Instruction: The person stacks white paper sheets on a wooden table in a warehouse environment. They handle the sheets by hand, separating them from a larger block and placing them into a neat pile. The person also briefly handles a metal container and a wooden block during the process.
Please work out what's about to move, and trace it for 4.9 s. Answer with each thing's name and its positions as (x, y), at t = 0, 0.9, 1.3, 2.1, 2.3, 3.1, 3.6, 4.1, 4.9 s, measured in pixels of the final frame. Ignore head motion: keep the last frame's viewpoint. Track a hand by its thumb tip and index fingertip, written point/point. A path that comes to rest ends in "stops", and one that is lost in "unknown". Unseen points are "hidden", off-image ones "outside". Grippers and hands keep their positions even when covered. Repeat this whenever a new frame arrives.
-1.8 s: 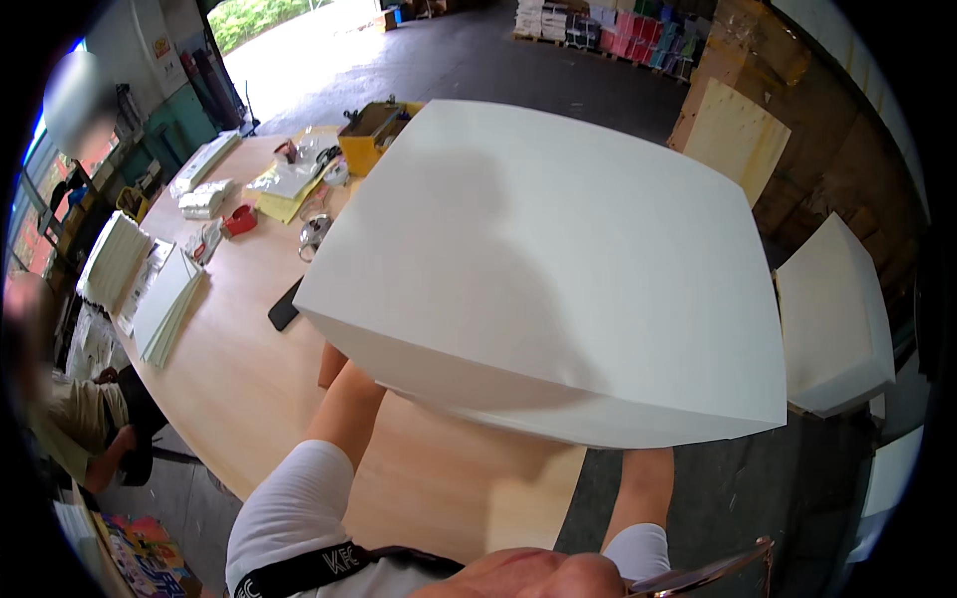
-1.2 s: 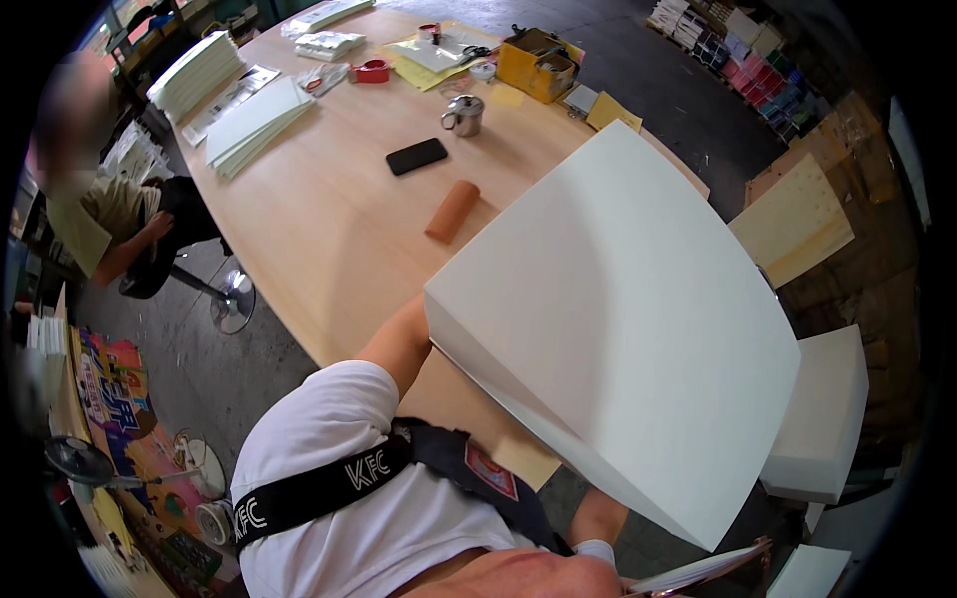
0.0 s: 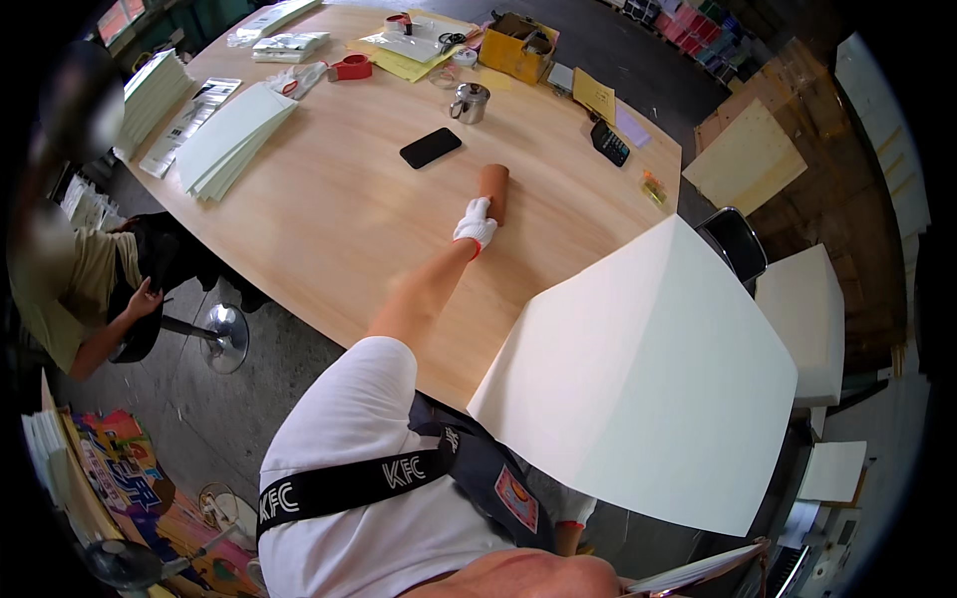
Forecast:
orange-brown cylindrical block: (492, 194) (513, 192) (513, 192) (529, 206) (534, 209) hidden hidden hidden hidden
black smartphone: (431, 147) (434, 168) (492, 290) (505, 310) (505, 310) hidden hidden hidden hidden
fanned bunch of white paper sheets: hidden hidden hidden hidden hidden hidden hidden (736, 418) (743, 438)
left hand: (493, 222)/(489, 200) (428, 194)/(416, 163) (485, 328)/(478, 284) (522, 235)/(529, 212) (513, 244)/(513, 208) (706, 524)/(755, 448) (736, 469)/(747, 446) (743, 486)/(763, 466) (747, 495)/(773, 476)
right hand: (600, 479)/(590, 471) (570, 516)/(561, 510) (586, 501)/(577, 494) (584, 529)/(575, 522) (598, 522)/(589, 513) (771, 501)/(748, 487) (749, 498)/(742, 504) (791, 491)/(758, 486) (785, 500)/(759, 489)

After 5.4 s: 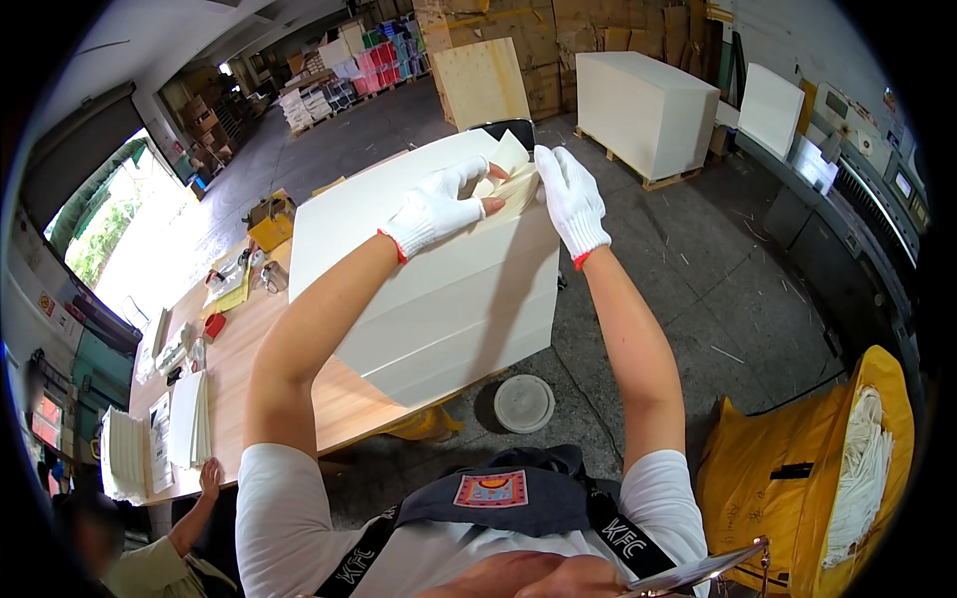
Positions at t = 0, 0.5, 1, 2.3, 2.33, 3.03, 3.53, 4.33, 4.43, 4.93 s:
right hand: (541, 149)/(547, 178) (541, 150)/(549, 177) (539, 150)/(547, 181) (534, 191)/(559, 193) (533, 189)/(558, 190) (547, 158)/(549, 182) (545, 163)/(545, 174) (543, 162)/(548, 180) (544, 161)/(549, 180) (542, 196)/(564, 198)

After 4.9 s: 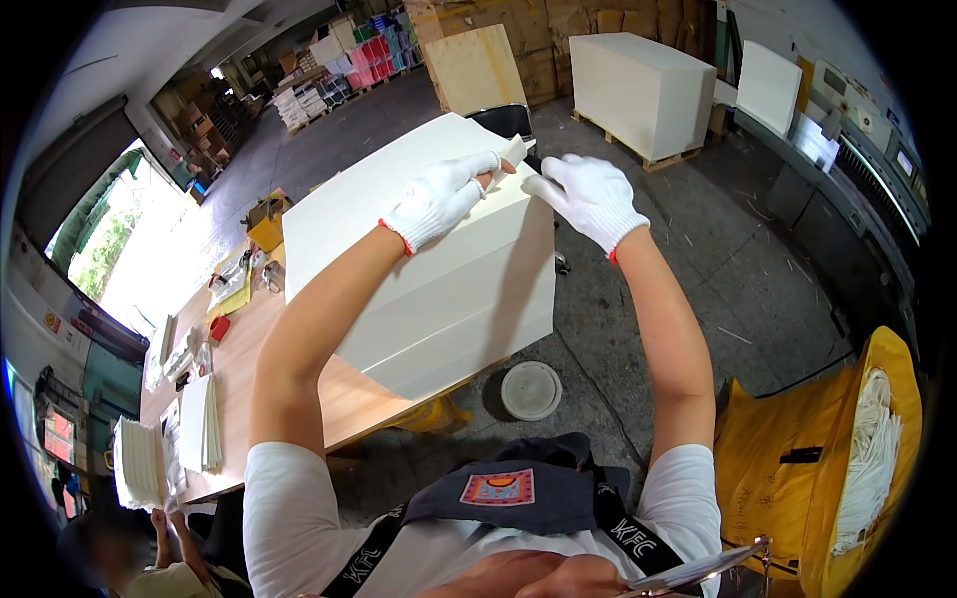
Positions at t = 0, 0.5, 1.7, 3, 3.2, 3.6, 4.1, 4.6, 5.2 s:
left hand: (485, 178)/(503, 173) (498, 196)/(505, 176) (491, 189)/(500, 168) (494, 185)/(504, 170) (493, 191)/(503, 174) (508, 205)/(509, 180) (496, 197)/(511, 172) (490, 191)/(508, 182) (503, 204)/(509, 179)
right hand: (533, 182)/(557, 182) (533, 149)/(545, 185) (526, 155)/(536, 168) (535, 152)/(544, 177) (534, 152)/(545, 178) (536, 153)/(547, 177) (537, 154)/(550, 178) (528, 165)/(544, 169) (536, 155)/(546, 188)

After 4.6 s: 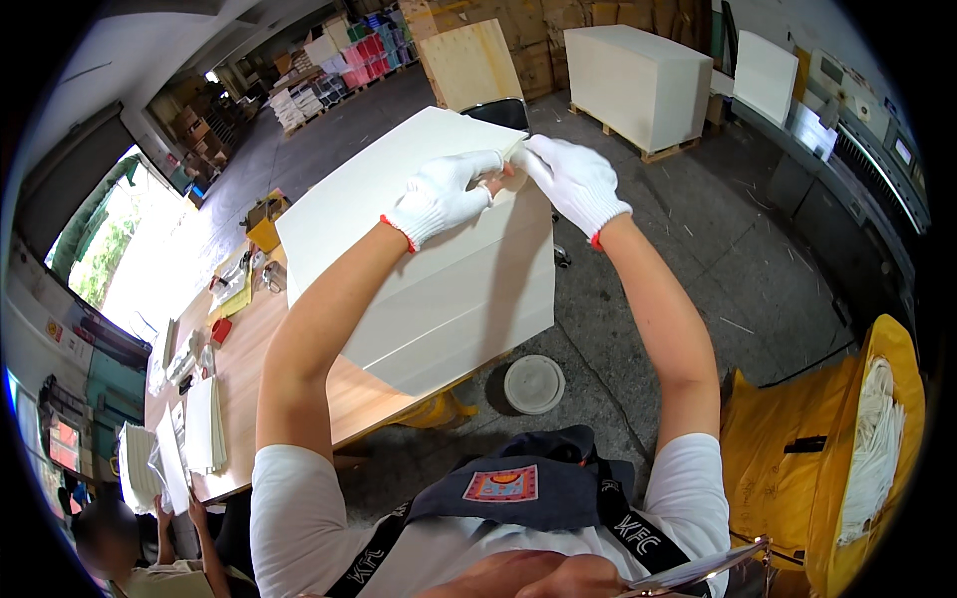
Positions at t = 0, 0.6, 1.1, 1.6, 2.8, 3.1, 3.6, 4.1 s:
right hand: (525, 157)/(541, 161) (532, 147)/(543, 180) (538, 169)/(562, 184) (520, 168)/(540, 165) (532, 149)/(542, 168) (532, 149)/(541, 168) (535, 154)/(537, 162) (534, 143)/(539, 173)

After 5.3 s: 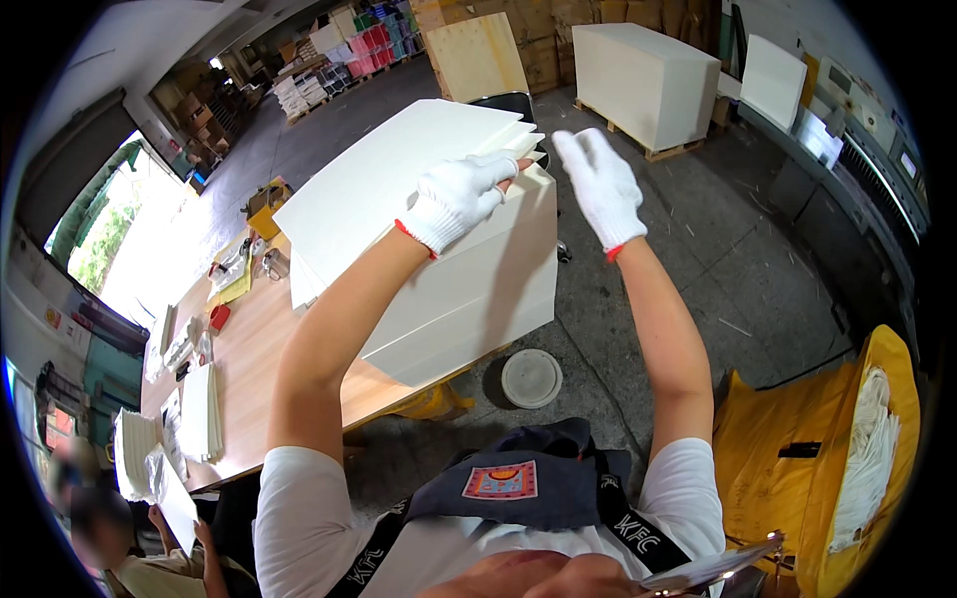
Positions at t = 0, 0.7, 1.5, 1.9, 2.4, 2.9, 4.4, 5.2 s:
fanned bunch of white paper sheets: (392, 176) (375, 191) (404, 269) (391, 279) (247, 365) (322, 389) (335, 392) (335, 392)
left hand: (501, 185)/(519, 169) (406, 305)/(408, 296) (299, 332)/(368, 301) (345, 324)/(358, 302) (278, 444)/(273, 434) (341, 430)/(341, 428) (476, 187)/(481, 173) (496, 192)/(501, 160)
right hand: (559, 139)/(568, 157) (444, 172)/(442, 186) (586, 255)/(576, 268) (570, 251)/(558, 258) (303, 406)/(310, 385) (356, 394)/(372, 394) (524, 173)/(563, 176) (541, 129)/(541, 144)

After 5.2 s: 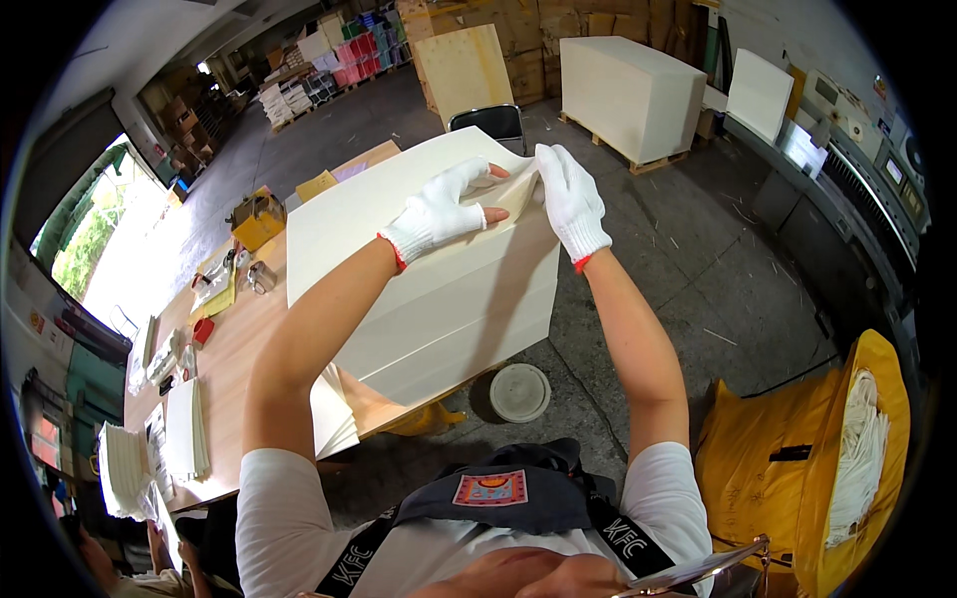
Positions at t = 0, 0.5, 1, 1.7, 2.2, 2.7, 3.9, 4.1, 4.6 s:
right hand: (546, 149)/(543, 163) (541, 150)/(542, 168) (540, 150)/(543, 170) (539, 150)/(543, 174) (539, 153)/(545, 174) (540, 152)/(543, 173) (530, 173)/(545, 178) (542, 156)/(542, 181) (546, 161)/(547, 183)

